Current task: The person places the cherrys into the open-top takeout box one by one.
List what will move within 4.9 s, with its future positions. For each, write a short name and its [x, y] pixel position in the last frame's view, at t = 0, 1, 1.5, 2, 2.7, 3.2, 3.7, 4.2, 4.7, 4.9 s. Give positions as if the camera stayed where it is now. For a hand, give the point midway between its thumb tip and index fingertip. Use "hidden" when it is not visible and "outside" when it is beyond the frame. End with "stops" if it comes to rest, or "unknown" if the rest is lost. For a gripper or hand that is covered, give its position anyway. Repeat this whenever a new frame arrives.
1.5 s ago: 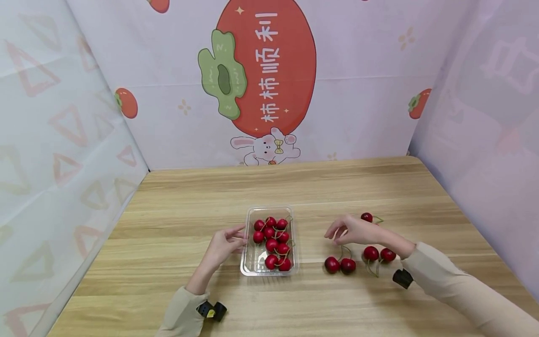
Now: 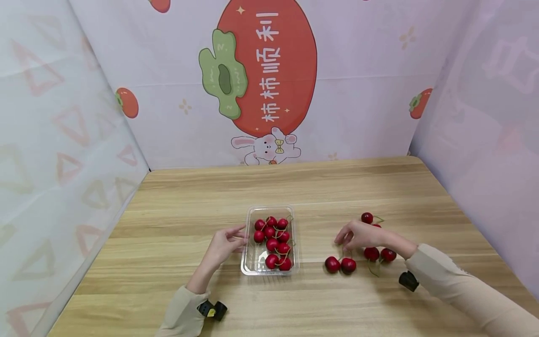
pair of red cherries: [340, 265] [340, 265] [340, 265] [338, 263] [328, 255] [318, 249] [306, 246] [295, 246] [281, 247] [277, 247]
right hand: [342, 249] [343, 248] [344, 247] [343, 245] [334, 238] [326, 231] [317, 229] [306, 229] [293, 231] [288, 231]

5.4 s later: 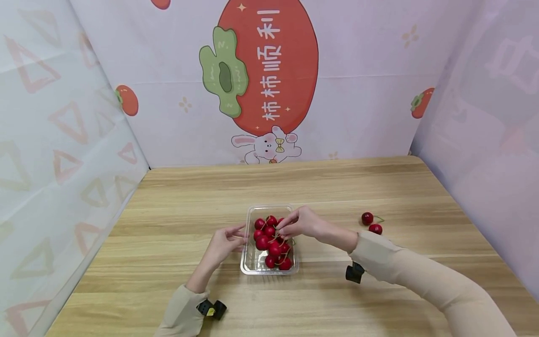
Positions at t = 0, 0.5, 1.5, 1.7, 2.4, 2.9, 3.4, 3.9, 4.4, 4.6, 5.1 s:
pair of red cherries: [269, 245] [264, 248] [260, 252] stops
right hand: [279, 233] [273, 235] [268, 240] [267, 243] [265, 247] [266, 253] [267, 250] [273, 244] [284, 240] [290, 237] [308, 229]

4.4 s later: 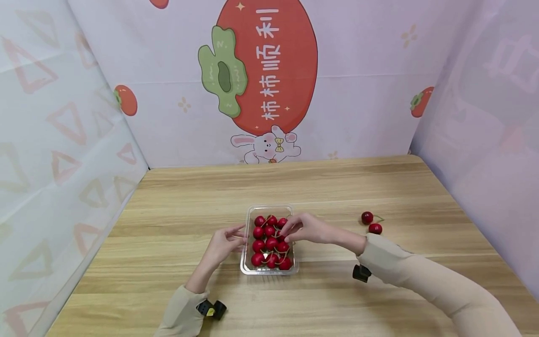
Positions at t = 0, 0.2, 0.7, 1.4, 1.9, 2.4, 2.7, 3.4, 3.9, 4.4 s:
right hand: [284, 240] [290, 237] [308, 229] [334, 217] [351, 213] [363, 210] [369, 210] [376, 213] [378, 216] [379, 217]

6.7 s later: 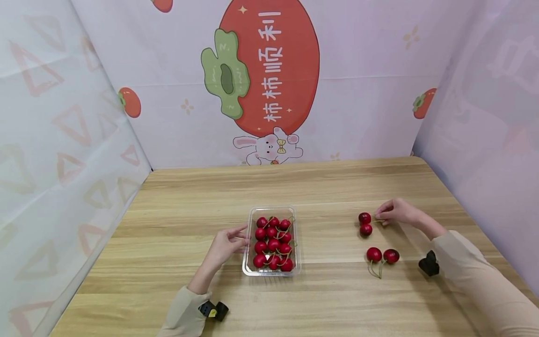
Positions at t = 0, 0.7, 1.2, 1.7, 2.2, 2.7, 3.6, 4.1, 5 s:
pair of red cherries: [365, 224] [358, 219] [348, 218] [336, 215] [323, 214] [307, 213] [283, 215] [278, 221] [277, 225]
right hand: [380, 218] [373, 212] [361, 209] [349, 205] [334, 203] [318, 203] [293, 205] [288, 210] [286, 213]

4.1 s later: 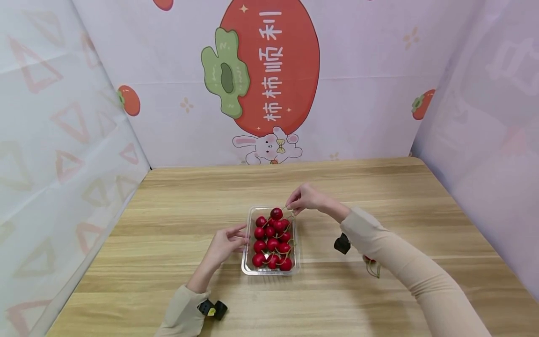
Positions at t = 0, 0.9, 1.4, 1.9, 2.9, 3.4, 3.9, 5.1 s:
right hand: [288, 209] [286, 212] [284, 214] [283, 212] [300, 212] [312, 215] [329, 219] [352, 239]

